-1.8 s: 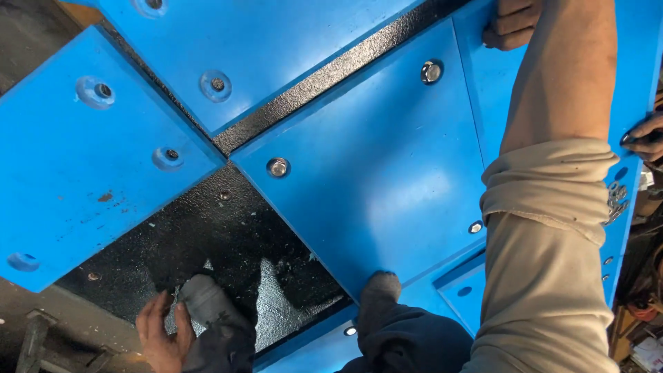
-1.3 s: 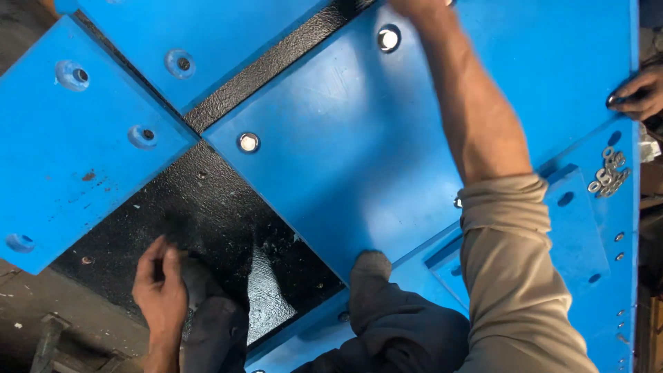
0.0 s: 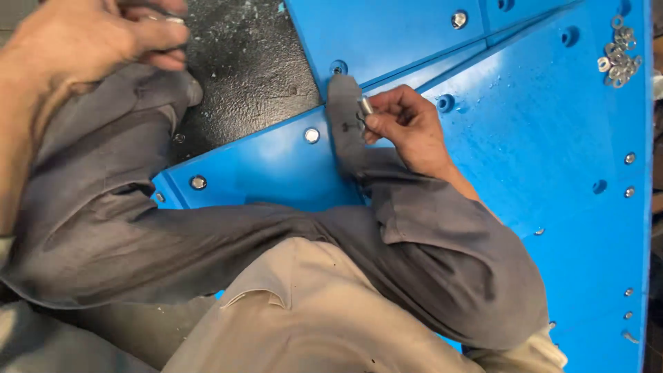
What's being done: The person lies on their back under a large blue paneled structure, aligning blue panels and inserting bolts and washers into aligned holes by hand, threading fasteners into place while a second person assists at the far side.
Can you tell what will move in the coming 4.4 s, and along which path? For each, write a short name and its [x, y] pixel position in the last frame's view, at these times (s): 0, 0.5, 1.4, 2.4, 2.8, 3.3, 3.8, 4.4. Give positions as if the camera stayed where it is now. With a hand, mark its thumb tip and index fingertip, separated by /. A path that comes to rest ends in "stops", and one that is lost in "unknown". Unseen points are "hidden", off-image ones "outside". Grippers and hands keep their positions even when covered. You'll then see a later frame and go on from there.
steel hex bolt with washer: [366, 108] [354, 66] [319, 74] stops
steel hex bolt: [172, 21] hidden hidden [275, 48] [273, 46] [273, 48] [273, 49] [279, 48]
left hand: [182, 32]/[180, 15] [322, 80]/[309, 84] [259, 58]/[251, 68] [301, 72]/[279, 74] stops
right hand: [368, 121]/[369, 105] [354, 70]/[357, 63] [322, 76]/[324, 63] [312, 83]/[315, 76] [311, 81]/[316, 73] stops

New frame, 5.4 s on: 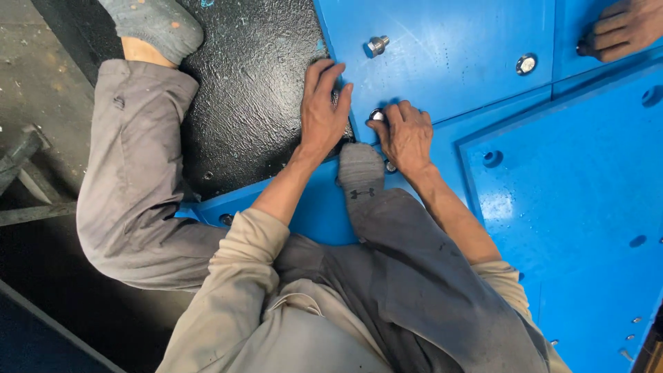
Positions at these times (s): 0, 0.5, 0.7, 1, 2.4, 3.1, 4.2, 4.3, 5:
blue panel with four corner holes: [575, 192] [575, 192] [575, 192] [575, 192] [554, 161] outside [160, 36] [174, 39] outside
steel hex bolt with washer: [378, 116] [383, 115] [392, 117] [401, 71] stops
left hand: [348, 87]/[341, 65] [337, 108]/[333, 96] [357, 110]/[354, 99] [479, 119]/[474, 94] [447, 150]/[437, 117] [226, 181]/[219, 159] [261, 165]/[245, 163] [278, 156]/[262, 155] [155, 85]/[117, 83]
right hand: [373, 124]/[381, 113] [374, 121]/[385, 110] [378, 117]/[389, 111] [530, 190]/[556, 191] [577, 274]/[545, 264] outside [272, 65]/[274, 14] [274, 74]/[274, 26] [310, 77]/[299, 39]

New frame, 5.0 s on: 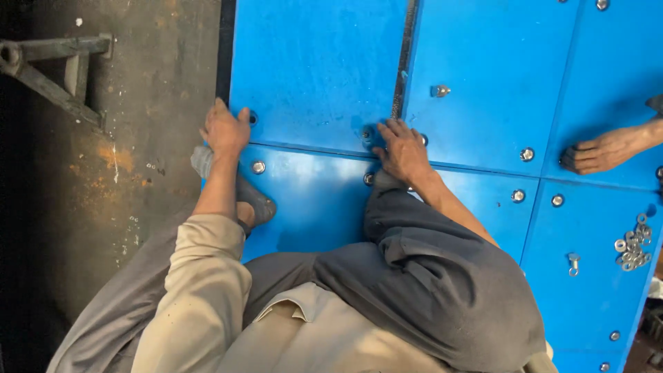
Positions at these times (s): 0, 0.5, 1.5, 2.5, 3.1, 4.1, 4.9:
blue panel with four corner holes: [316, 57] [333, 71] [305, 120] [325, 139] [332, 141] [340, 68] [339, 67]
steel hex bolt: [441, 91] [441, 91] hidden [385, 174] [391, 167] hidden [373, 193]
left hand: [245, 108]/[216, 93] [263, 109]/[241, 85] [248, 104]/[247, 92] [219, 197]/[213, 174] [269, 174]/[249, 149] [260, 174]/[238, 151] [260, 172]/[238, 151]

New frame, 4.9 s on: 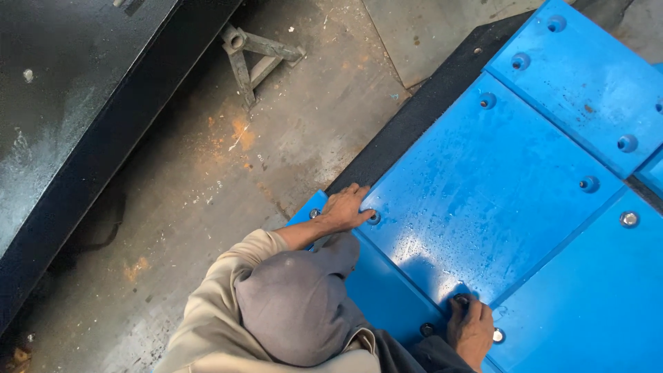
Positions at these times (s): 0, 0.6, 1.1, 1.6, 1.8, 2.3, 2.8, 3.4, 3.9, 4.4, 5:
blue panel with four corner holes: [492, 192] [487, 182] [430, 234] [423, 240] [421, 239] [422, 237] [430, 225] [425, 226] [414, 242] stops
steel hex bolt: [461, 300] [462, 286] [466, 306] [460, 311] [460, 308] [460, 306] hidden hidden hidden [462, 305] [461, 308]
left hand: [372, 214]/[367, 188] [369, 206]/[362, 178] [363, 220]/[362, 193] [360, 219]/[361, 195] [360, 219]/[359, 195] [360, 219]/[359, 195] [360, 223]/[358, 201] stops
right hand: [454, 301]/[465, 297] [459, 291]/[468, 287] [471, 324]/[469, 306] [464, 323]/[467, 310] [453, 311]/[468, 316] [461, 315]/[470, 307] [461, 325]/[460, 311] [457, 316]/[458, 304] [454, 312]/[463, 307] [456, 310]/[469, 309] [456, 311]/[464, 302]

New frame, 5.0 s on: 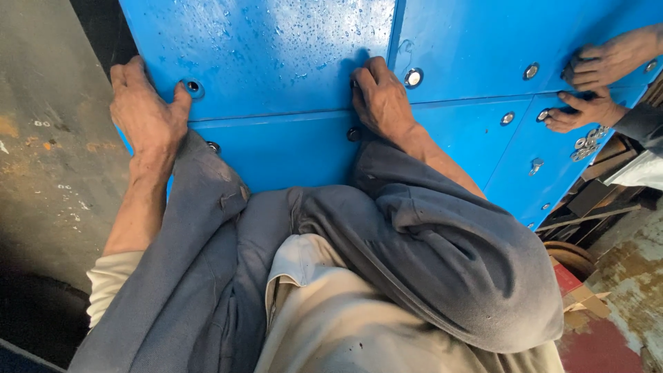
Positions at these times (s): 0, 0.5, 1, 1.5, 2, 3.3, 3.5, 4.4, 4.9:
blue panel with four corner holes: [264, 52] [269, 58] [277, 60] [277, 53] [279, 39] [277, 47] [281, 49] [275, 24] [275, 24]
steel hex bolt: [358, 82] [358, 85] [349, 93] [350, 86] [358, 88] [379, 91] [376, 94] hidden hidden
left hand: [179, 89]/[144, 64] [180, 91]/[144, 67] [177, 87]/[139, 62] [179, 86]/[141, 62] [185, 83]/[149, 59] [195, 91]/[158, 83] [195, 87]/[163, 82] [194, 82]/[168, 59] [346, 76]/[345, 67]
right hand: [357, 89]/[358, 74] [360, 94]/[366, 79] [368, 100]/[361, 86] [359, 92]/[369, 77] [360, 92]/[371, 81] [366, 90]/[382, 83] [365, 89]/[381, 82] [365, 94]/[373, 85] [402, 61]/[413, 47]

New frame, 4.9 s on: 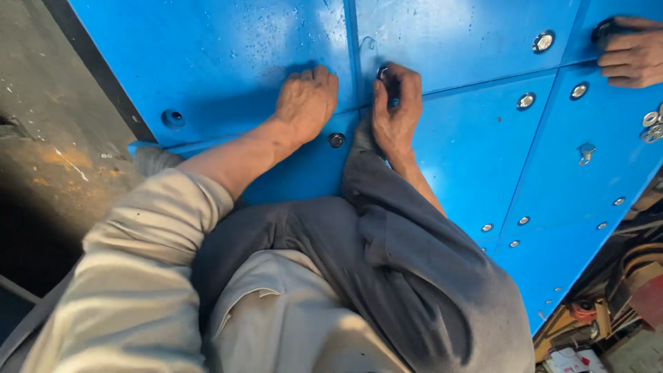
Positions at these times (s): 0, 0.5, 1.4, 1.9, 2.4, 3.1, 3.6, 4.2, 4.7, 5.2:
blue panel with four corner holes: [218, 57] [218, 57] [218, 57] [218, 57] [218, 57] [246, 91] [239, 51] [214, 11] outside outside
flat steel washer: hidden hidden [335, 89] [368, 60] [400, 68] [431, 71] [431, 71] [431, 71] hidden hidden
left hand: [326, 102]/[325, 92] [337, 94]/[324, 87] [330, 103]/[331, 98] [365, 64]/[358, 64] unknown
right hand: [379, 83]/[388, 68] [381, 83]/[387, 72] [388, 82]/[392, 75] [386, 76]/[398, 53] [403, 80]/[404, 69] [368, 112]/[375, 99] [376, 107]/[378, 93] [341, 55]/[342, 22] outside unknown

